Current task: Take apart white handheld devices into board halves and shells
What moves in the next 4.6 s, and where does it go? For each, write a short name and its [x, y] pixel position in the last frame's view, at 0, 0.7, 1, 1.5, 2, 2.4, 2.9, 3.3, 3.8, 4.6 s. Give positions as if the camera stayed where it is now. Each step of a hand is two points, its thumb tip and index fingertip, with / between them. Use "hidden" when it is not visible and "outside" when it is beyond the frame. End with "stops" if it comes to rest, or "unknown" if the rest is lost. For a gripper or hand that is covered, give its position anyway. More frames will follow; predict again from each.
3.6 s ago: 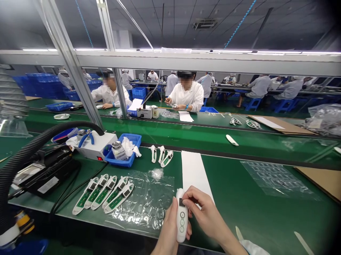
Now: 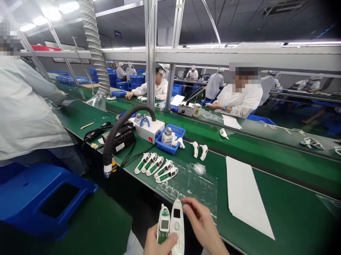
white device half with green circuit board: [164, 225] [161, 218] [162, 217] [161, 219] [152, 221] [119, 208] [101, 193] [91, 202] [102, 207] [126, 202]
white front shell with screen window: [177, 225] [173, 216] [176, 216] [172, 214] [150, 215] [102, 200] [73, 188] [57, 197] [53, 198] [93, 194]
left hand: [178, 234]/[172, 229] [175, 218]/[170, 226] [175, 220]/[171, 226] [172, 221]/[169, 226] [163, 223]/[161, 227] [127, 201]/[132, 206] [98, 185]/[110, 191] [88, 192]/[102, 197] [100, 196]/[115, 198] [133, 202]/[134, 195]
right hand: [182, 204]/[180, 203] [187, 199]/[189, 209] [180, 203]/[182, 214] [175, 208]/[180, 211] [164, 206]/[170, 205] [133, 196]/[131, 206] [113, 176]/[112, 190] [105, 182]/[103, 195] [122, 189]/[112, 203] [136, 216]/[134, 204]

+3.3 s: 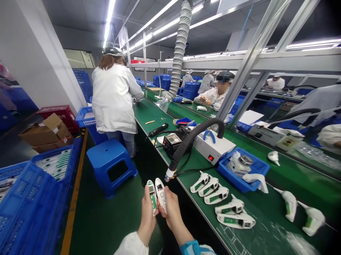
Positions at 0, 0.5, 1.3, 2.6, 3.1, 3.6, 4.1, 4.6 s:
white device half with green circuit board: [152, 197] [165, 211] [210, 237] hidden hidden hidden outside outside
white front shell with screen window: [161, 196] [184, 219] outside hidden hidden hidden outside outside
left hand: [150, 185]/[157, 196] [161, 197]/[170, 206] [205, 237]/[198, 223] unknown
right hand: [165, 183]/[159, 195] [188, 208]/[173, 214] outside/[198, 234] unknown

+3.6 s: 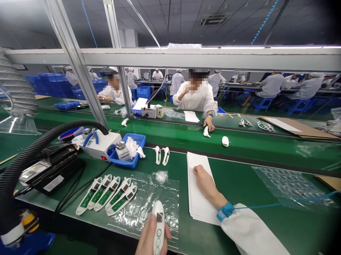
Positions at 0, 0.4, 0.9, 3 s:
white device half with green circuit board: hidden [151, 236] [151, 239] [189, 135]
white front shell with screen window: hidden [151, 238] [152, 242] [189, 135]
right hand: [195, 173]/[193, 174] [187, 177]/[188, 180] [159, 214]/[160, 223] unknown

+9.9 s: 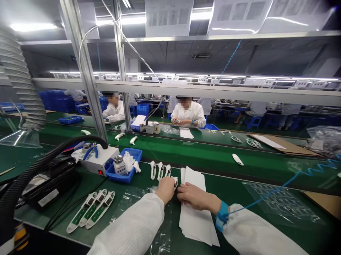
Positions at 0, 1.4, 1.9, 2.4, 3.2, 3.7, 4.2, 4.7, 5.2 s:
white device half with green circuit board: [175, 183] [174, 175] stops
white device half with green circuit board: [101, 209] hidden [102, 222] outside outside outside outside outside outside
white front shell with screen window: [238, 159] [222, 157] [193, 167] outside outside outside outside outside outside
right hand: [186, 199]/[184, 204] [222, 157]/[226, 158] [197, 166]/[197, 163] [122, 237]/[122, 243] [115, 242]/[119, 253] [117, 246]/[123, 253] outside outside outside

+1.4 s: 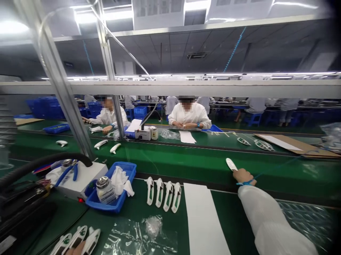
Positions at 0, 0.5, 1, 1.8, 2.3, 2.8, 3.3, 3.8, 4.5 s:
white front shell with screen window: [232, 166] [200, 186] outside outside outside outside outside hidden hidden
right hand: [233, 166]/[238, 167] [208, 188]/[206, 182] outside outside outside outside outside outside unknown

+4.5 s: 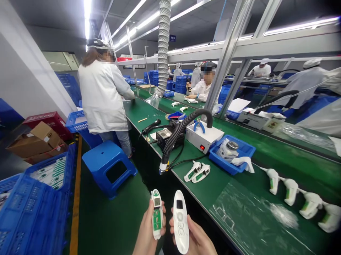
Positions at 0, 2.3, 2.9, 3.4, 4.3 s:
white device half with green circuit board: [157, 214] hidden hidden outside outside
white front shell with screen window: [181, 222] hidden hidden outside outside
right hand: [186, 215]/[175, 214] outside outside outside outside

